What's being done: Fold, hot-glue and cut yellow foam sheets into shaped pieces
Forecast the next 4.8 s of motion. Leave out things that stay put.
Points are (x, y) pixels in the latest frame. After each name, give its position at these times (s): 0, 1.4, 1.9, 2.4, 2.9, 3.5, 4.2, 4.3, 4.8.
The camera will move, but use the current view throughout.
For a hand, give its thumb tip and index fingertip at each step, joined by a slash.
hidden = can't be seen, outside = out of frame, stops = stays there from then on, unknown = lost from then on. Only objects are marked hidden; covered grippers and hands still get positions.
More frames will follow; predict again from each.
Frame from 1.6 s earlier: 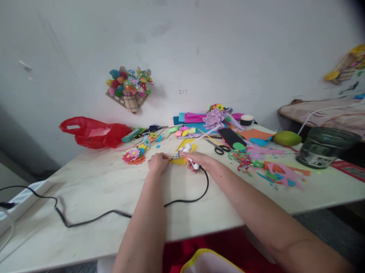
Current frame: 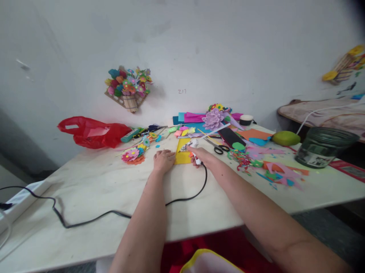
left hand: (174, 158)/(175, 154) (181, 157)/(177, 152) (184, 158)/(177, 151) (173, 154)/(169, 150) (174, 158)/(170, 152) unknown

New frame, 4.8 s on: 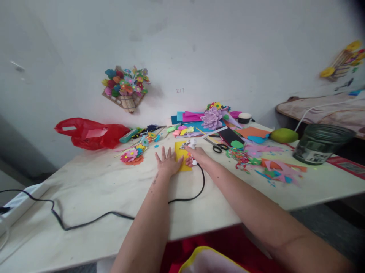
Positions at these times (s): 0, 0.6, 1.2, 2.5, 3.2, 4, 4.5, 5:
yellow foam sheet: (182, 155) (183, 159) (183, 162) (184, 166) (184, 168) (184, 166) (183, 167) (190, 169)
left hand: (183, 157)/(176, 152) (181, 155)/(178, 156) (182, 156)/(176, 152) (185, 156)/(180, 155) (186, 157)/(182, 153) (180, 155)/(180, 152) (177, 153)/(176, 155) (178, 161)/(177, 161)

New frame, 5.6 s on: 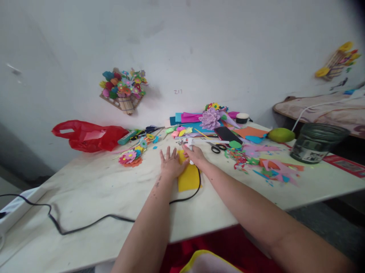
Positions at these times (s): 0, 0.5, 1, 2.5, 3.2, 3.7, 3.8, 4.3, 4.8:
yellow foam sheet: (188, 172) (188, 171) (188, 172) (185, 176) (180, 172) stops
left hand: (186, 160)/(181, 154) (175, 156)/(174, 153) (181, 157)/(181, 153) (174, 159)/(175, 160) (171, 158)/(172, 158) stops

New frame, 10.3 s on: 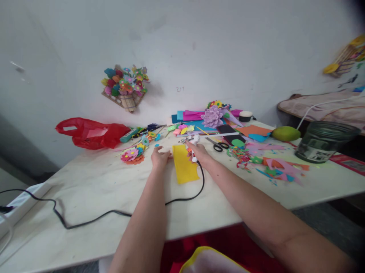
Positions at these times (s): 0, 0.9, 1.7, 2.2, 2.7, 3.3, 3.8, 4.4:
yellow foam sheet: (184, 165) (186, 166) (186, 167) (186, 165) (185, 165) (161, 142) (151, 141) (156, 143)
white corded hot glue gun: (193, 141) (194, 141) (195, 141) (193, 142) (191, 142) (191, 142) (192, 140) (186, 148)
left hand: (170, 151)/(163, 147) (168, 147)/(168, 149) (165, 147)/(166, 152) (173, 153)/(170, 153) (176, 152)/(174, 156) (148, 145)/(149, 144) (138, 145)/(139, 142) (142, 140)/(145, 136)
right hand: (186, 141)/(188, 149) (187, 141)/(188, 149) (187, 141)/(188, 148) (185, 142)/(187, 149) (184, 143)/(185, 148) (189, 145)/(194, 147) (194, 145)/(197, 142) (190, 150)/(193, 147)

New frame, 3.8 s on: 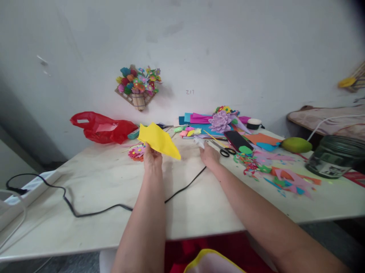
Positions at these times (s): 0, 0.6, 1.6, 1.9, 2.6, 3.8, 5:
yellow foam sheet: (159, 140) (164, 142) (182, 133) (188, 133) (190, 131) stops
white corded hot glue gun: (200, 143) (193, 150) stops
left hand: (147, 143)/(148, 140) (152, 138)/(154, 135) (171, 140)/(170, 140) (177, 140)/(177, 141) (177, 141)/(177, 144) (158, 139)/(170, 143) (164, 140)/(167, 143)
right hand: (201, 148)/(203, 145) (197, 152)/(200, 150) (189, 144)/(186, 148) (193, 142)/(192, 146) (197, 141)/(195, 145) stops

